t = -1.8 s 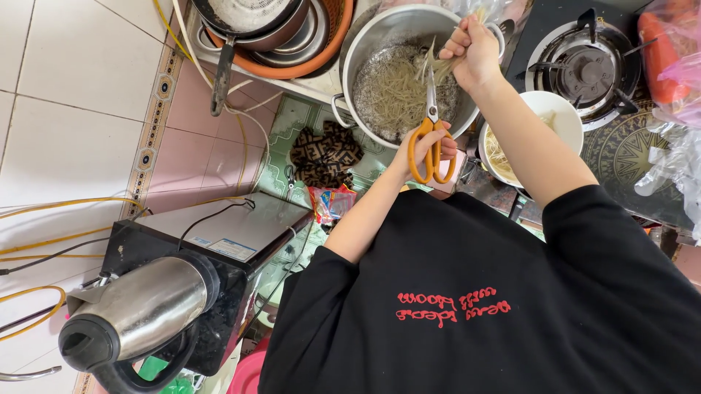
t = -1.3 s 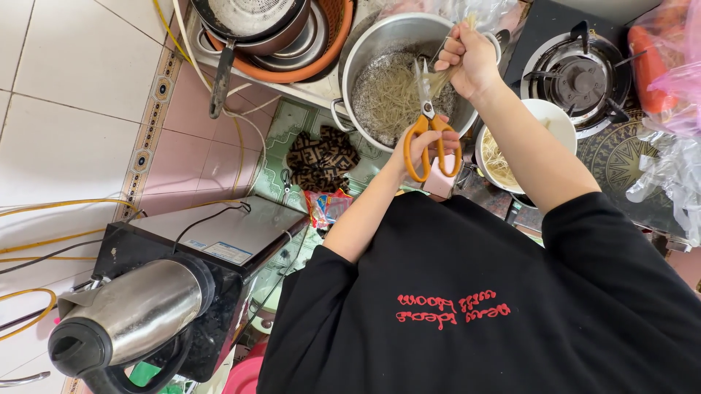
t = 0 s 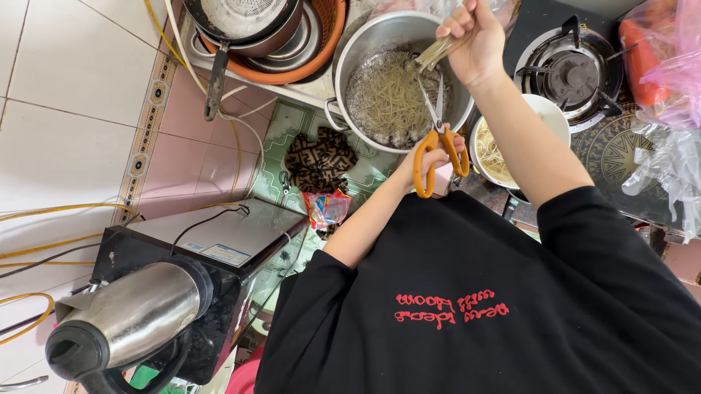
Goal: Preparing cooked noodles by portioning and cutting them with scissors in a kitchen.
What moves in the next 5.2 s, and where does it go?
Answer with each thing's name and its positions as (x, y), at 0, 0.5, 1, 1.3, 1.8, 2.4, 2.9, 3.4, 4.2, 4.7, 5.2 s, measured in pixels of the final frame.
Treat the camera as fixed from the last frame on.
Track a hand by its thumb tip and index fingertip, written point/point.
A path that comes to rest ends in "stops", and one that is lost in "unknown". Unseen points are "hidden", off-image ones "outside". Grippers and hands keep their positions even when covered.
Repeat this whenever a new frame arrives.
orange-handled scissors: (439, 131) (433, 118) (429, 122) (426, 122) (430, 146) (427, 129) (420, 131) (417, 134) (417, 134) (424, 131) (421, 127)
short bundle of glass noodles: (447, 44) (448, 62) (444, 62) (443, 61) (441, 70) (439, 74) (430, 79) (429, 80) (430, 85) (429, 81) (427, 87)
left hand: (445, 152)/(449, 126) (443, 135)/(447, 121) (440, 136)/(444, 133) (437, 131)/(440, 131) (440, 162)/(441, 151) (435, 148)/(440, 133) (431, 144)/(434, 142) (426, 149)/(432, 140) (426, 146)/(430, 142) (427, 151)/(441, 136) (427, 142)/(438, 134)
right hand: outside/(473, 12) (460, 40)/(451, 56) (452, 46)/(443, 62) (449, 45)/(442, 59) (461, 40)/(450, 61) (450, 53)/(437, 74) (435, 62)/(425, 83) (439, 60)/(423, 74) (442, 65)/(419, 68) (467, 59)/(419, 63) (444, 71)/(423, 86)

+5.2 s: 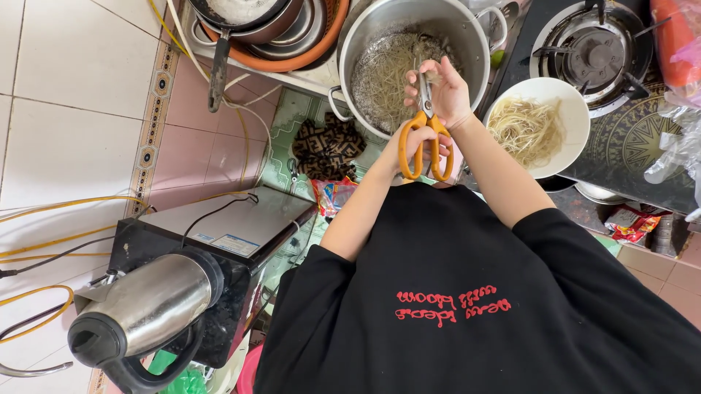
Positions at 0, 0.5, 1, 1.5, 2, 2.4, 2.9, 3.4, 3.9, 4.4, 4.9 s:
orange-handled scissors: (425, 115) (407, 118) (397, 123) (381, 140) (392, 138) (396, 139) (399, 135) (409, 139) stops
long bunch of glass noodles: hidden hidden hidden hidden hidden hidden hidden hidden (524, 130) (526, 137) (542, 129)
left hand: (431, 131)/(443, 122) (419, 124)/(426, 129) (401, 132)/(409, 135) (388, 151)/(395, 147) (398, 150)/(405, 144) (402, 152)/(409, 146) (405, 148)/(412, 142) (415, 153)/(421, 147) (413, 154)/(420, 148) (413, 155)/(420, 149) (418, 155)/(424, 151)
right hand: (448, 55)/(426, 71) (441, 47)/(421, 59) (427, 92)/(415, 65) (419, 102)/(422, 65) (530, 136)/(539, 112) (500, 148)/(517, 113) (516, 137)/(523, 128) (523, 141)/(541, 117) (485, 140)/(501, 137) (522, 135)/(522, 135) (556, 131)/(558, 123)

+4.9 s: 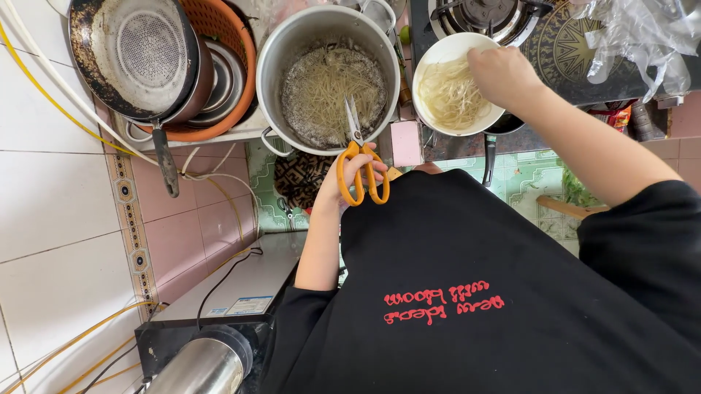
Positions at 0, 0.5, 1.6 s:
orange-handled scissors: (358, 143) (360, 142) (445, 143)
long bunch of glass noodles: (471, 74) (496, 39) (518, 16)
left hand: (368, 154)/(373, 146) (369, 154)/(375, 146) (435, 169)/(465, 145)
right hand: (484, 71)/(482, 62) (523, 38)/(546, 30) outside

